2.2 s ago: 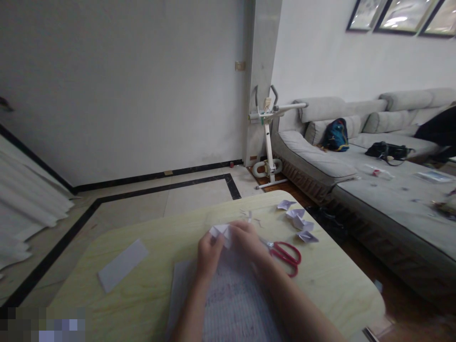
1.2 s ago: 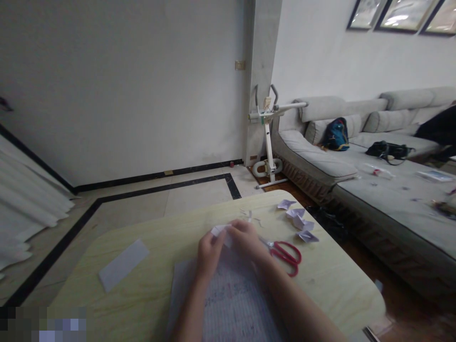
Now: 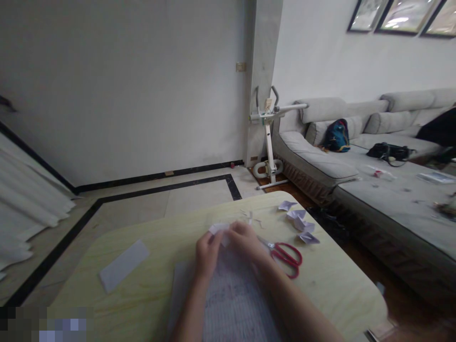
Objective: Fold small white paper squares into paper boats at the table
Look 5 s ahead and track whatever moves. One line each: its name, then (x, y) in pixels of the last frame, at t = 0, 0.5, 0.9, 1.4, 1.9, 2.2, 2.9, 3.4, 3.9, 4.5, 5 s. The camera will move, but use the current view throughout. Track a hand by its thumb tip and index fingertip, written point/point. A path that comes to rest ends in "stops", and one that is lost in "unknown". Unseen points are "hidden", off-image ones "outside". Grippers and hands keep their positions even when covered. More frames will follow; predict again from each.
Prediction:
left hand: (223, 231)/(224, 232) (222, 231)/(223, 231) (221, 231)/(222, 230) (223, 231)/(223, 230) (225, 232)/(227, 233) (229, 235)/(231, 236) (228, 234)/(229, 241) (225, 232)/(225, 238) (215, 229)/(215, 230) (216, 230)/(213, 227) (217, 230)/(217, 222)
right hand: (227, 230)/(230, 234) (226, 231)/(228, 239) (225, 233)/(229, 243) (226, 235)/(228, 243) (229, 230)/(231, 235) (230, 232)/(232, 237) (231, 230)/(234, 237) (228, 230)/(230, 233) (225, 237)/(225, 224) (222, 241)/(220, 227) (223, 240)/(220, 228)

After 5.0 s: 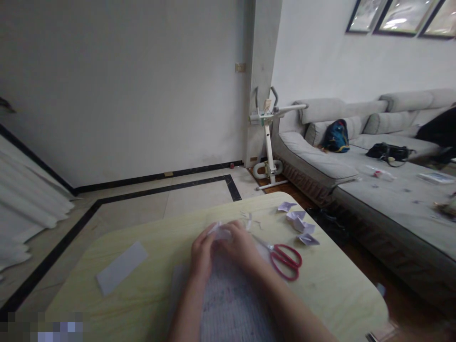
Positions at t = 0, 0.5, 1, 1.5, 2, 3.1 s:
left hand: (216, 231)/(215, 223) (215, 230)/(218, 224) (222, 232)/(222, 227) (215, 230)/(215, 227) (219, 231)/(220, 231) (221, 231)/(225, 238)
right hand: (222, 242)/(219, 229) (226, 236)/(221, 236) (230, 228)/(228, 233) (224, 233)/(224, 226) (224, 231)/(223, 236) (229, 226)/(233, 237)

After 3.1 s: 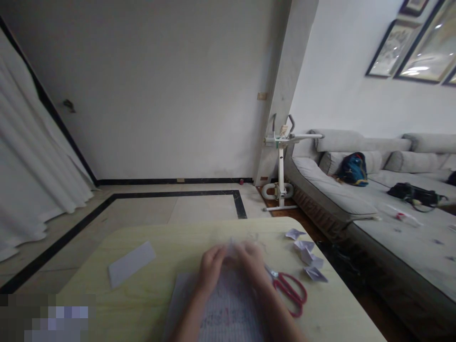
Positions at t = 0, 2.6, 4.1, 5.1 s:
left hand: (228, 247)/(230, 255) (225, 246)/(225, 245) (228, 249)/(229, 255) (228, 250)/(229, 241)
right hand: (236, 243)/(238, 255) (233, 247)/(232, 246) (237, 245)/(237, 256) (235, 246)/(234, 251)

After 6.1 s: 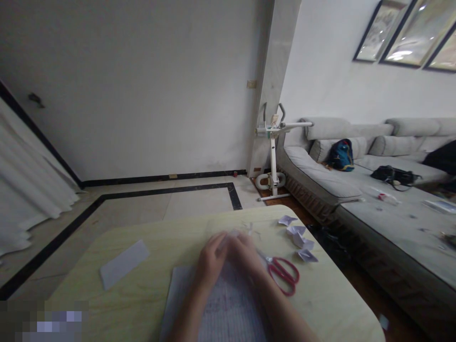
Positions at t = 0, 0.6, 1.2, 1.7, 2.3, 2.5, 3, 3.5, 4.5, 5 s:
white paper being folded into a boat: (229, 238) (228, 238) (229, 240) (230, 239) (230, 241) (230, 242) (229, 245) (226, 247) stops
left hand: (226, 244)/(227, 233) (225, 240)/(226, 237) (224, 240)/(227, 240) (225, 241)/(228, 241) (226, 241)/(228, 242) (227, 242)/(228, 243) (210, 231)/(214, 228) outside outside outside

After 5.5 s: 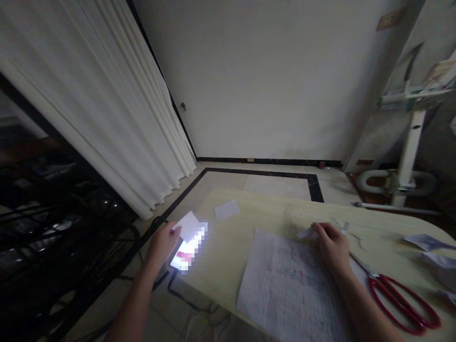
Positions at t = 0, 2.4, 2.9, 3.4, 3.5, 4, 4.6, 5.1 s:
white paper being folded into a boat: (307, 234) (304, 234) (304, 234) (310, 224) (314, 227) (313, 229) (310, 233) (307, 230)
stack of white paper squares: (187, 226) (207, 226) stops
right hand: (315, 225)/(313, 229) (317, 226)/(313, 232) (318, 226)/(314, 232) (324, 221)/(318, 228) (324, 220)/(319, 229) (317, 225)/(314, 227) stops

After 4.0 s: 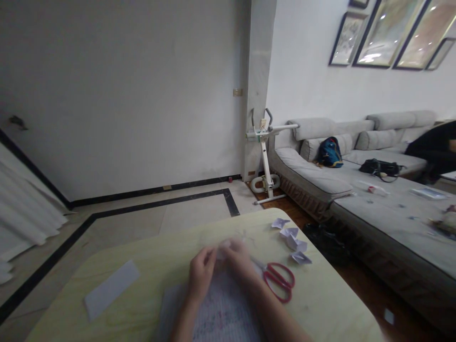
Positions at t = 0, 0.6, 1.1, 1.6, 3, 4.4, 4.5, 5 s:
white paper being folded into a boat: (220, 253) (219, 258) (215, 257) (219, 243) stops
left hand: (217, 250)/(219, 253) (215, 253)/(217, 260) (213, 249)/(213, 257) (214, 244)/(218, 247) (216, 246)/(218, 241) (218, 246)/(223, 239) (218, 246)/(224, 239) (215, 246)/(217, 239)
right hand: (223, 246)/(221, 250) (222, 244)/(221, 254) (221, 247)/(222, 256) (221, 245)/(220, 251) (222, 246)/(222, 231) (222, 245)/(220, 242) stops

